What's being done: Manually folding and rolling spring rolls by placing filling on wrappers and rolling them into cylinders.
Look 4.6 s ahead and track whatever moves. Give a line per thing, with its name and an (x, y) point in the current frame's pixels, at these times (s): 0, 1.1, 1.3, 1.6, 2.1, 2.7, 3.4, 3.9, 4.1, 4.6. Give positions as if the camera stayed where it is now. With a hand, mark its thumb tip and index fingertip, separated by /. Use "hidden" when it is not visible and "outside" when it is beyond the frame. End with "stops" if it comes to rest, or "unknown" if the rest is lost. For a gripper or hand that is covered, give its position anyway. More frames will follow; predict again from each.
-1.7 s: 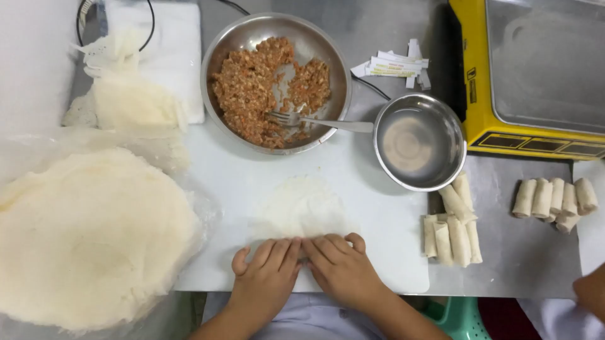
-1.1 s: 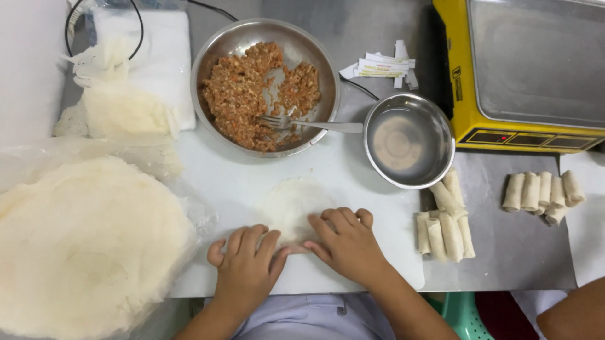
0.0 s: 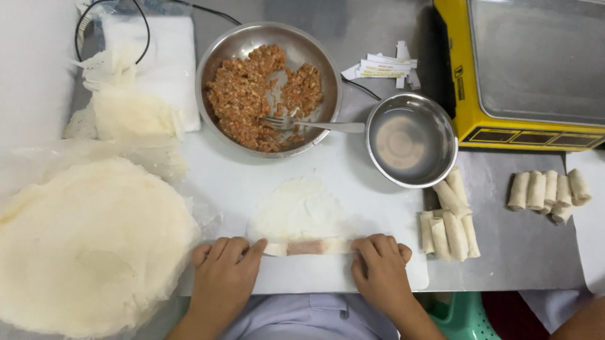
filled spring roll wrapper: (302, 231) (303, 218) (302, 220) (304, 220) (303, 220) (303, 219) (298, 228) (299, 223) (302, 218) (302, 213)
left hand: (251, 247)/(263, 244) (288, 264)/(301, 253) (285, 261)/(300, 250) (286, 258)/(300, 249) (287, 259)/(299, 249) (287, 259)/(300, 248) (286, 261)/(300, 246) (293, 259)/(301, 247) (293, 263)/(299, 252) (291, 239)/(295, 229)
right hand: (360, 262)/(353, 250) (312, 267)/(302, 262) (325, 246)/(320, 229) (329, 213)/(320, 190) (388, 175)/(390, 153) (323, 218)/(317, 189) (293, 207)/(280, 186) (297, 205)/(290, 179) (311, 264)/(308, 237) (319, 239)/(311, 238)

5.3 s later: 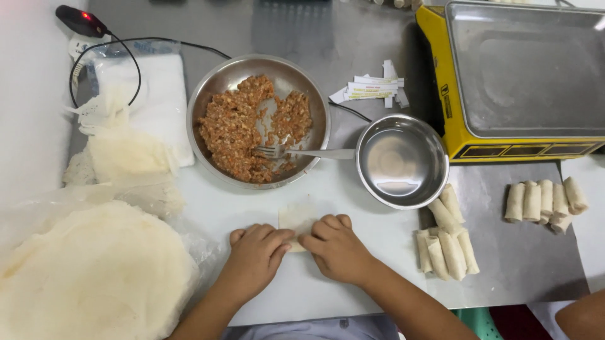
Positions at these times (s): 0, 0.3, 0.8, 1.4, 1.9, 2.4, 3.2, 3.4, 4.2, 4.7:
filled spring roll wrapper: (298, 231) (298, 231) (293, 234) (296, 225) (294, 214) (296, 227) (299, 278) (341, 263) (467, 252) (467, 252)
thin wrapper with a hole: hidden hidden hidden hidden hidden hidden hidden hidden (104, 268) outside
left hand: (286, 247)/(294, 236) (289, 249)/(296, 230) (284, 232)/(286, 236) (285, 235)/(290, 219) (286, 221)/(288, 209) (287, 237)/(291, 222) (293, 285)/(296, 272) (277, 292)/(273, 268) (94, 299)/(108, 288) outside
right hand: (314, 245)/(303, 243) (314, 237)/(307, 233) (310, 237)/(300, 236) (307, 228)/(306, 218) (301, 219)/(302, 205) (307, 228)/(305, 220) (303, 280)/(305, 267) (340, 275)/(338, 258) (482, 252)/(488, 236) outside/(349, 283)

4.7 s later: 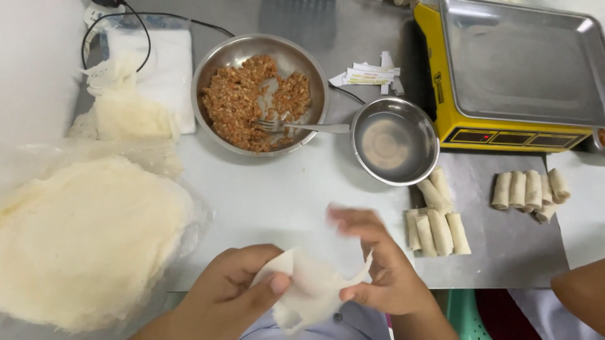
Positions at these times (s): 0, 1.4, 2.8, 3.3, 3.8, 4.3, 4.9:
thin wrapper with a hole: (310, 286) (291, 219) (297, 230) (272, 238) (264, 236) stops
thin torn wrapper patch: hidden hidden hidden hidden (145, 119) (126, 117) (126, 117)
left hand: (284, 276)/(295, 290) (316, 286)/(319, 262) (252, 257)/(261, 251) (251, 264)/(257, 249) (256, 266)/(257, 253) stops
right hand: (347, 295)/(341, 231) (336, 259)/(332, 255) (315, 291)/(304, 282) (257, 211)/(248, 202) (169, 123)/(177, 116) (150, 107)/(155, 106) (145, 100)/(148, 106)

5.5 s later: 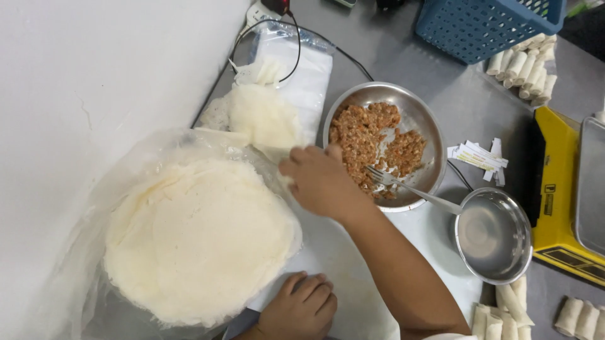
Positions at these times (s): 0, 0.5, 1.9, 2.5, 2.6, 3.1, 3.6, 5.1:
thin torn wrapper patch: (277, 154) (281, 152) (348, 290) outside outside outside outside outside
left hand: (330, 306)/(330, 298) (328, 310)/(331, 301) (340, 317)/(321, 262) outside outside outside outside outside
right hand: (292, 183)/(282, 173) (306, 151)/(300, 147) (375, 308)/(381, 316) outside outside outside outside outside

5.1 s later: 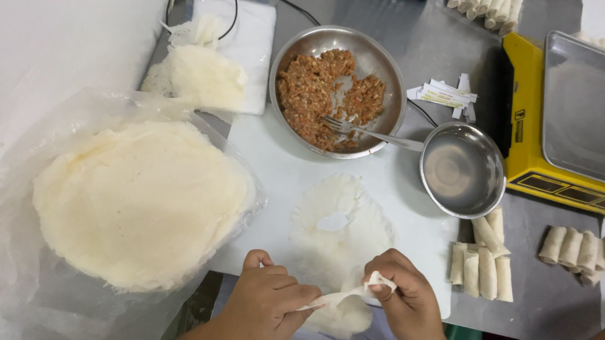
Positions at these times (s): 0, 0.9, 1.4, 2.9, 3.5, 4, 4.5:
thin torn wrapper patch: (354, 291) (376, 278) (374, 298) (353, 278) (349, 253) (340, 222) (340, 206)
cream wrapper scrap: (338, 317) (305, 297) (326, 298) (257, 180) stops
left hand: (321, 297)/(312, 302) (286, 293)/(276, 302) (321, 297)/(318, 296) (335, 270)/(325, 282) (306, 248)/(325, 249) (312, 243)/(321, 243) (317, 233)/(325, 225)
right hand: (372, 281)/(361, 283) (407, 263)/(394, 265) (404, 280)/(392, 284) (380, 274)/(374, 273) (385, 254)/(369, 246) (363, 232)/(354, 217) (365, 230)/(358, 218)

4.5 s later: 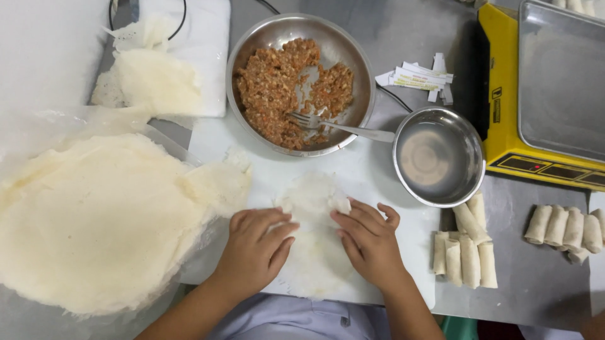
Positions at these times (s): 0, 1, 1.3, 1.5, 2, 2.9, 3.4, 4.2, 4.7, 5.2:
thin torn wrapper patch: (313, 206) (325, 273) (317, 219) (314, 218) (309, 223) (307, 224) (305, 223) (310, 221) stops
left hand: (289, 237)/(297, 229) (309, 269)/(297, 274) (298, 225)/(299, 224) (294, 223)/(291, 220) (277, 250)/(284, 242) (278, 250)/(279, 237) (270, 252)/(283, 249) (268, 247)/(282, 247) (268, 240)/(279, 241) (285, 247)/(283, 241)
right hand: (342, 228)/(333, 217) (346, 255)/(347, 256) (335, 211)/(334, 205) (334, 204)/(342, 185) (332, 229)/(333, 214) (330, 227)/(332, 216) (320, 245)/(315, 228) (382, 217)/(374, 204) (416, 188)/(419, 166) (419, 183)/(420, 164)

